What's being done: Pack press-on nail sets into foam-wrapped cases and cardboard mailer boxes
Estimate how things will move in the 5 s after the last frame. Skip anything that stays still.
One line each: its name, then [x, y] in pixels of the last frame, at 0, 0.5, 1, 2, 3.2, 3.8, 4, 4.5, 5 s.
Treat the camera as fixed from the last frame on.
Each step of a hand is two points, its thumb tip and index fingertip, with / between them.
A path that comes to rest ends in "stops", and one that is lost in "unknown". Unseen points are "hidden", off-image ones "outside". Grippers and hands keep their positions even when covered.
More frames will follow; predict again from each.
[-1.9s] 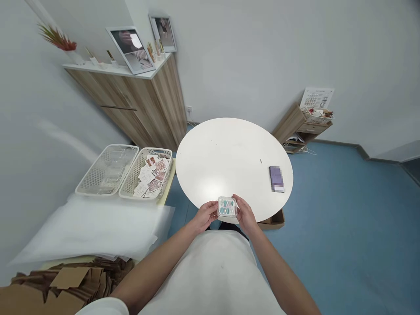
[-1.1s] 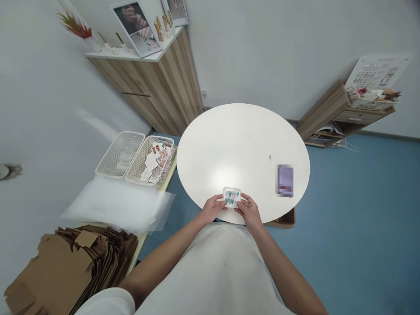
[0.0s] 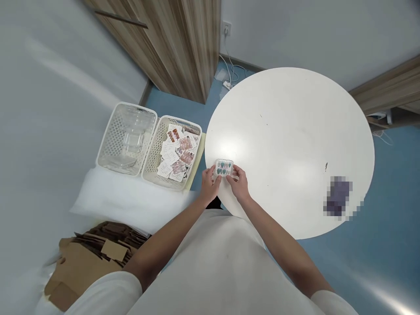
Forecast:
clear plastic case of teal press-on nails: [224, 168] [218, 152] stops
left hand: [220, 177]/[215, 166] [214, 160]/[211, 151] [214, 160]/[212, 150] [221, 191]/[216, 180] [177, 245]/[174, 234] [164, 228]/[161, 218] [160, 212]/[157, 204] [163, 203]/[162, 198] [153, 205]/[158, 204]
right hand: [228, 177]/[233, 166] [221, 161]/[225, 152] [220, 162]/[228, 150] [232, 201]/[234, 183] [192, 252]/[190, 234] [172, 227]/[174, 211] [164, 224]/[165, 202] [169, 215]/[163, 197] [163, 221]/[152, 212]

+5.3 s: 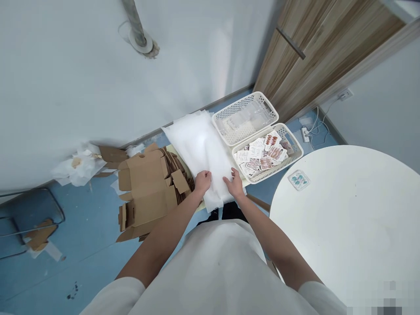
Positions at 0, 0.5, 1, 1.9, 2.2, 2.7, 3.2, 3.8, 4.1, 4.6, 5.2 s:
white foam wrapping sheet: [202, 156] [203, 157] [202, 155] [203, 155] [202, 157] [210, 169] [255, 199] [319, 264] [318, 259] [321, 262] [319, 255]
left hand: [210, 173]/[212, 177] [214, 173]/[211, 172] [218, 171]/[217, 176] [222, 173]/[221, 171] [217, 170]/[217, 169] [223, 196]/[223, 188] [243, 208]/[234, 191] [301, 241]/[297, 223] [302, 240]/[301, 225] [299, 255]/[306, 248] [295, 250]/[304, 243]
right hand: [225, 178]/[232, 167] [229, 175]/[225, 173] [222, 181]/[225, 172] [233, 173]/[231, 169] [220, 181]/[224, 167] [230, 179]/[226, 174] [282, 229]/[277, 218] [349, 305]/[346, 298] [333, 295]/[332, 281] [310, 288]/[323, 278] [312, 276]/[319, 265]

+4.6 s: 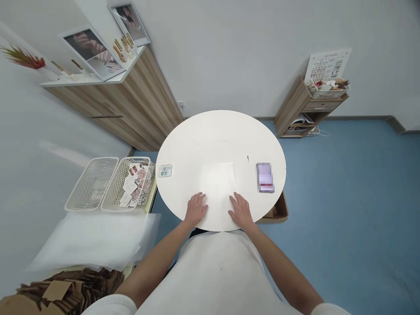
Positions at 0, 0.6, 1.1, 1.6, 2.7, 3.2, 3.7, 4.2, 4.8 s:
clear plastic case of teal press-on nails: [165, 171] [165, 171] [165, 171] [165, 171] [215, 196] [217, 204] [215, 204] [213, 206] hidden
white foam wrapping sheet: [218, 192] [217, 190] [217, 190] [217, 190] [217, 190] [217, 190] [216, 189] [216, 191] [215, 184]
left hand: [205, 206]/[206, 197] [205, 206]/[207, 195] [201, 204]/[201, 192] [163, 183]/[158, 175] [208, 207]/[211, 197] [209, 215]/[213, 204] [212, 218]/[216, 205] [208, 211]/[213, 206] [210, 196]/[212, 197]
right hand: [231, 212]/[229, 198] [226, 205]/[225, 194] [216, 201]/[215, 191] [170, 189]/[175, 178] [225, 206]/[221, 197] [225, 215]/[223, 205] [222, 213]/[216, 205] [216, 219]/[214, 203] [223, 198]/[219, 194]

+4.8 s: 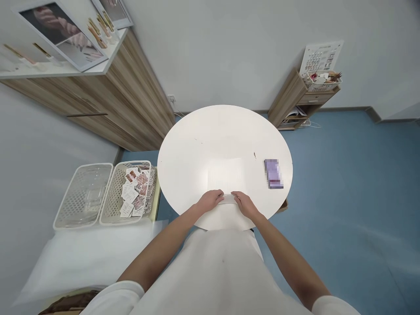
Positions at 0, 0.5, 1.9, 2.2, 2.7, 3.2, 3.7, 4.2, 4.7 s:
white foam wrapping sheet: [225, 184] [226, 183] [221, 193] [222, 193] [224, 193] [224, 192] [219, 190] [218, 191] [215, 193]
left hand: [223, 197]/[224, 198] [226, 205]/[230, 192] unknown
right hand: [237, 198]/[231, 194] [233, 192]/[230, 191] [232, 198]/[232, 195] [234, 196]/[234, 194] [237, 198]/[237, 192] [235, 199]/[238, 195] [228, 199]/[226, 198] [227, 203]/[225, 190] [224, 207]/[221, 194]

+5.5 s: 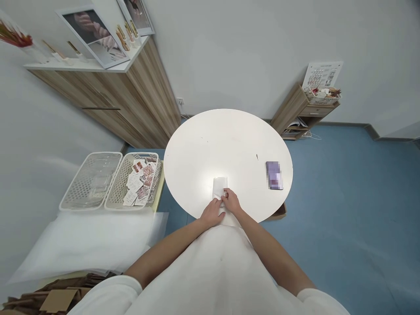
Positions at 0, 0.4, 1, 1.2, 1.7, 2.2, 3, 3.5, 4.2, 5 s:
white foam wrapping sheet: [220, 190] [220, 190] [223, 202] [223, 201] [221, 194] [221, 194] [179, 181] [176, 174] stops
left hand: [223, 212]/[223, 204] [221, 203]/[224, 194] [224, 214]/[223, 204] [223, 211]/[223, 202] [217, 198]/[211, 192] [216, 200]/[212, 197] [178, 191]/[175, 184] [174, 187]/[171, 177] [174, 211]/[164, 200] outside
right hand: [224, 198]/[223, 191] [227, 203]/[225, 189] [226, 214]/[223, 205] [228, 208]/[226, 207] [227, 196]/[228, 185] [226, 206]/[225, 196] [182, 192]/[184, 182] [180, 188]/[180, 177] [186, 206]/[189, 189] [94, 311]/[85, 305]

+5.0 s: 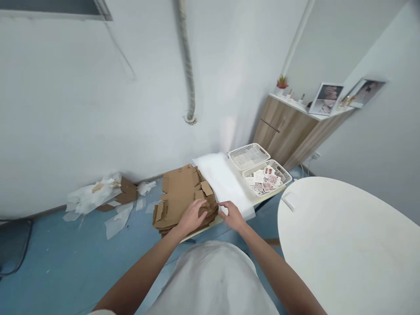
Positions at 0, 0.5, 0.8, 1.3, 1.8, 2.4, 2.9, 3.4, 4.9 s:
flat brown cardboard mailer box: [178, 194] [178, 194] [183, 193] [184, 191] [195, 199] [277, 215] [324, 269] [329, 269] [321, 260]
left hand: [207, 211]/[208, 201] [181, 223]/[180, 215] [178, 215]/[177, 220] [177, 216]/[177, 220] [185, 219]/[181, 205] [249, 221]/[249, 212] [299, 248]/[297, 246] [300, 242]/[300, 239] [309, 271]/[334, 258]
right hand: [221, 212]/[219, 204] [193, 219]/[196, 205] [199, 209]/[202, 197] [195, 218]/[202, 200] [220, 205]/[221, 193] [318, 255]/[323, 241] outside outside [368, 295]/[375, 291]

